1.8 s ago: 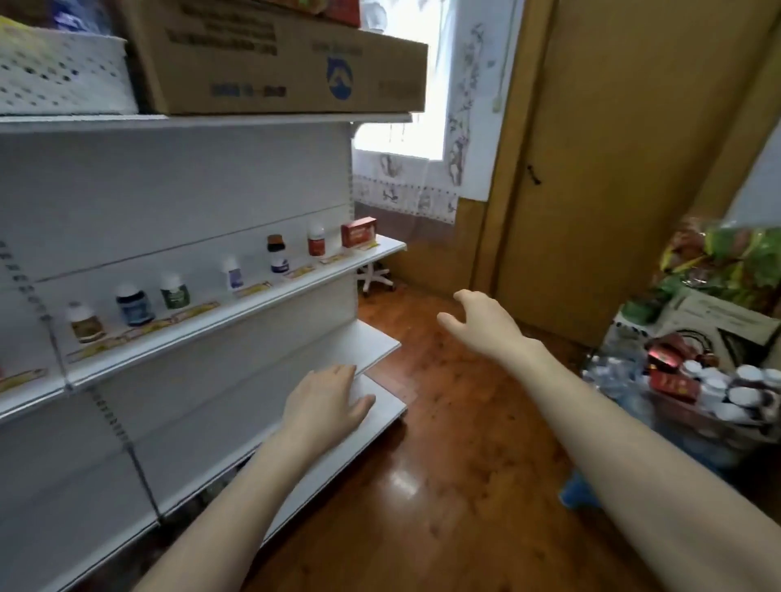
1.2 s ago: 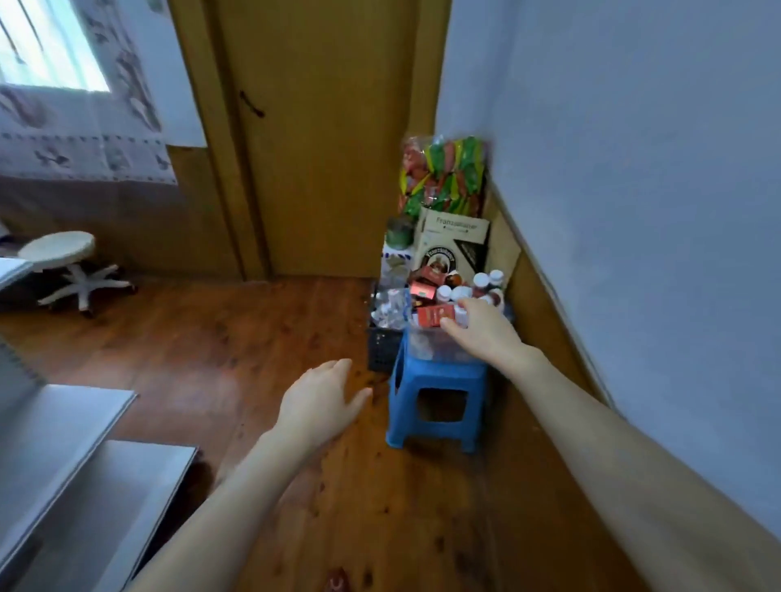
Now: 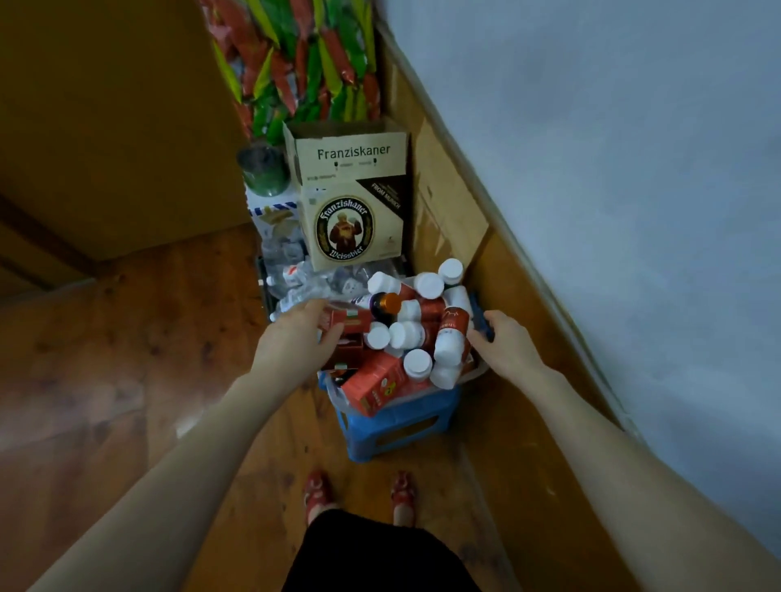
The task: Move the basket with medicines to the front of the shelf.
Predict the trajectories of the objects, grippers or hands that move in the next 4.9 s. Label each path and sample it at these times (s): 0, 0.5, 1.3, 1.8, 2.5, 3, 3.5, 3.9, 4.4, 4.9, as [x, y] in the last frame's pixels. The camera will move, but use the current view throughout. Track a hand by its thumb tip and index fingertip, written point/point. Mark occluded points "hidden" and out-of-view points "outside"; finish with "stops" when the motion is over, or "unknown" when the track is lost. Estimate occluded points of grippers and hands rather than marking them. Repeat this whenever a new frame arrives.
clear plastic basket with blue handles: [400, 348] [400, 348] [396, 349] [395, 348] [396, 349] [396, 348] [393, 351] [386, 334] [390, 321] [307, 363]
small bright red medicine box with yellow cartoon: [373, 382] [373, 382] [377, 391] [377, 393] [377, 393] [380, 393] [386, 396] [387, 383] [427, 379] [376, 448]
dark red medicine box with doctor picture: [345, 319] [345, 319] [339, 328] [338, 329] [340, 329] [341, 328] [339, 334] [324, 322] [311, 331] [228, 421]
dark red medicine box with doctor picture: [345, 358] [345, 358] [342, 368] [342, 371] [344, 370] [347, 370] [348, 377] [341, 366] [359, 381] [301, 477]
brown medicine bottle with purple label and copper cap: [377, 304] [377, 304] [381, 313] [382, 314] [383, 312] [384, 311] [382, 313] [370, 292] [355, 268] [240, 316]
left hand: [341, 318]/[328, 301] [355, 258]/[357, 243] [367, 295]/[370, 286] [372, 298]/[388, 289] [369, 298]/[383, 289] [370, 297]/[387, 286] [365, 296]/[375, 291] [346, 273]/[361, 267] [315, 263]/[327, 249] [158, 348]/[171, 325]
right hand: [469, 328]/[481, 315] [453, 330]/[470, 322] [425, 389]/[441, 397] [426, 377]/[444, 382] [419, 380]/[443, 380] [415, 379]/[444, 379] [421, 377]/[445, 377] [425, 359]/[448, 356] [457, 331]/[478, 311] [393, 340]/[411, 311]

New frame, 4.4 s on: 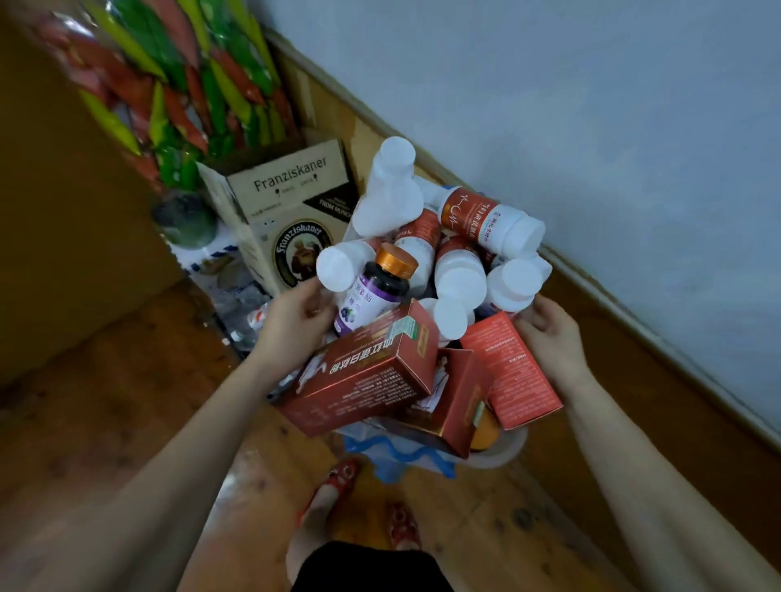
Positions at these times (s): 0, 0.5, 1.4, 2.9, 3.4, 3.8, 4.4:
clear plastic basket with blue handles: [427, 330] [398, 421] outside hidden hidden hidden hidden
small bright red medicine box with yellow cartoon: [512, 371] [541, 438] outside hidden hidden hidden hidden
dark red medicine box with doctor picture: [360, 370] [338, 520] outside hidden hidden hidden hidden
dark red medicine box with doctor picture: [444, 400] [470, 527] outside hidden hidden hidden hidden
brown medicine bottle with purple label and copper cap: [376, 289] [304, 402] outside hidden hidden hidden hidden
left hand: [341, 299]/[343, 280] [247, 461]/[248, 428] unknown
right hand: [506, 314]/[514, 289] [491, 346]/[486, 310] outside unknown

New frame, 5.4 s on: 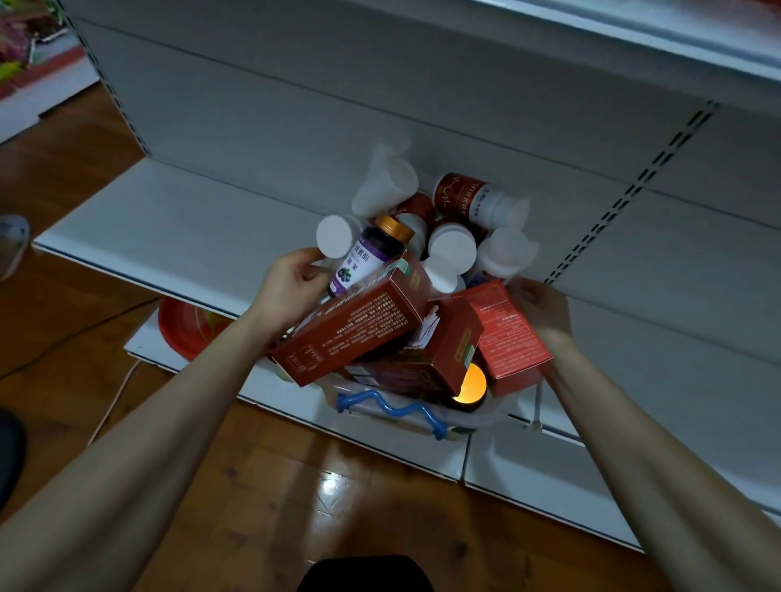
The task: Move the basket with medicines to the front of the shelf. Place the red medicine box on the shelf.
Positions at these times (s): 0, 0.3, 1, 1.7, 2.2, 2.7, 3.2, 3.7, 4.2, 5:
clear plastic basket with blue handles: [417, 315] [419, 305] [405, 357] stops
small bright red medicine box with yellow cartoon: [505, 334] [506, 324] [501, 329] [504, 326] [610, 332] hidden hidden hidden outside outside
dark red medicine box with doctor picture: [351, 321] [355, 309] [356, 313] [366, 276] [358, 248] hidden hidden hidden hidden hidden
dark red medicine box with doctor picture: [427, 349] [429, 332] [439, 326] stops
left hand: [336, 269]/[343, 255] [343, 254]/[347, 241] [300, 244]/[295, 232] [349, 322]/[345, 239] [423, 274]/[352, 137] unknown
right hand: [511, 276]/[497, 296] [509, 269]/[495, 283] [522, 282]/[535, 281] [516, 329]/[530, 311] [696, 364]/[730, 285] unknown

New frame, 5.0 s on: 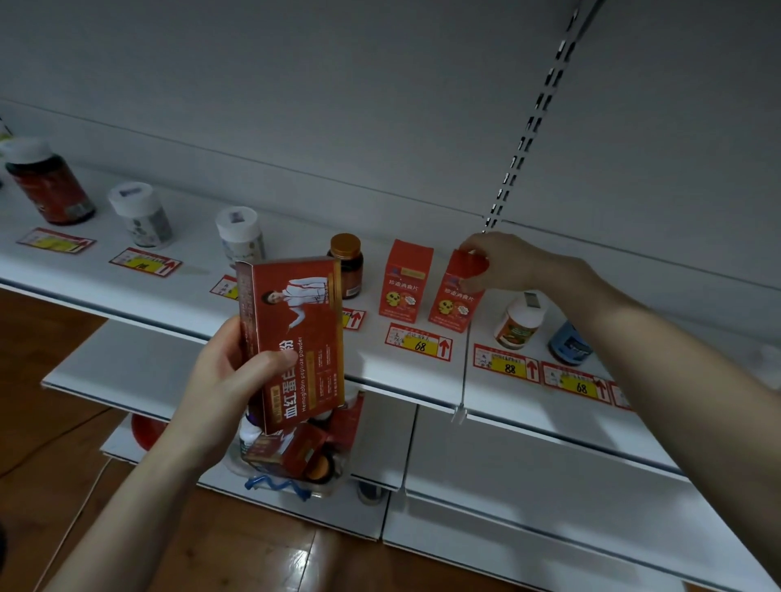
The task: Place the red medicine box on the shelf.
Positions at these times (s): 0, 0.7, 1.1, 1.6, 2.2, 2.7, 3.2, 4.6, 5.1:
dark red medicine box with doctor picture: [293, 342] [278, 345] [279, 343] [263, 346] [275, 345] [282, 340] [323, 320] outside outside
left hand: [291, 364]/[292, 315] [272, 369]/[276, 315] [269, 369]/[277, 316] [252, 373]/[259, 317] [263, 372]/[269, 318] [269, 365]/[277, 313] [274, 349]/[292, 295] outside outside
right hand: [458, 284]/[456, 248] [444, 286]/[442, 251] [437, 286]/[441, 246] [421, 280]/[421, 247] [427, 281]/[428, 239] [425, 281]/[422, 245] [372, 179]/[363, 172] outside outside

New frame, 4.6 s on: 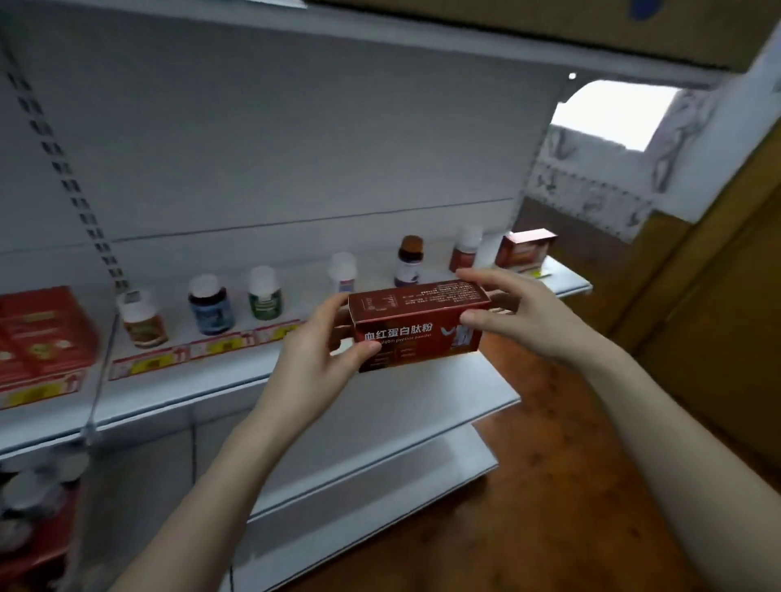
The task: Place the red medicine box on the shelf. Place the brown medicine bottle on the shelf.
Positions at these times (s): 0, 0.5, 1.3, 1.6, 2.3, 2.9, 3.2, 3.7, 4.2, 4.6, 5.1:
dark red medicine box with doctor picture: [417, 325] [588, 280] [525, 205] [507, 227] [500, 235] stops
left hand: [378, 342]/[361, 289] [525, 331]/[513, 290] [527, 300]/[512, 275] [529, 301]/[511, 274] [526, 300]/[507, 278] [528, 299]/[511, 276] [535, 283]/[515, 273] [468, 349]/[444, 366] outside outside outside
right hand: [456, 313]/[452, 266] [619, 277]/[620, 250] [547, 196]/[543, 182] [531, 219]/[521, 207] [528, 229]/[518, 223] [537, 241]/[520, 223] [527, 213]/[515, 205] [400, 258]/[394, 269] [58, 545]/[69, 544] outside outside

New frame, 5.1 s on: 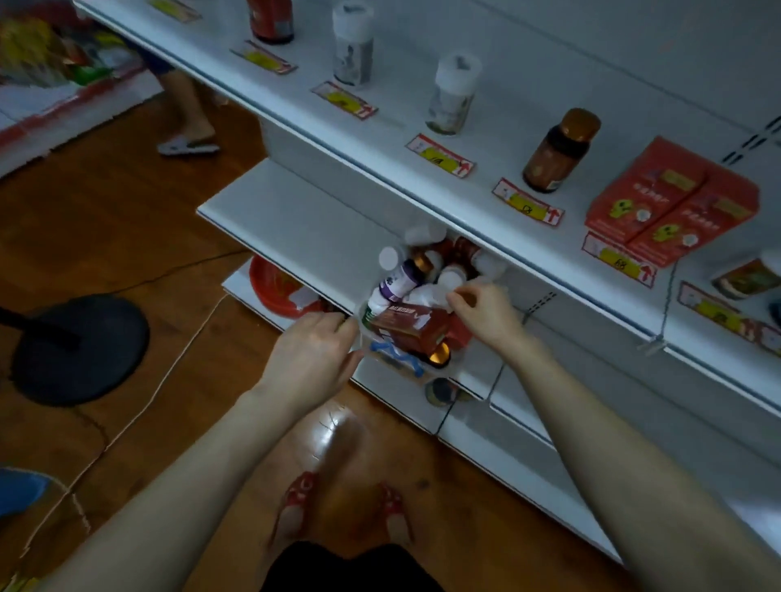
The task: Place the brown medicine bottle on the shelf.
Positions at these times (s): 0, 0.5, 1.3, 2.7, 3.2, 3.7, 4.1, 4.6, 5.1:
dark red medicine box with doctor picture: [411, 327] [411, 327] [412, 336] outside outside outside outside outside outside
brown medicine bottle with purple label and copper cap: [400, 282] [410, 273] [391, 277] outside outside outside outside outside outside
left hand: [347, 369]/[340, 342] [416, 276]/[406, 246] [405, 278]/[400, 243] unknown
right hand: [449, 295]/[450, 307] [422, 311]/[445, 316] [435, 331]/[453, 299] unknown

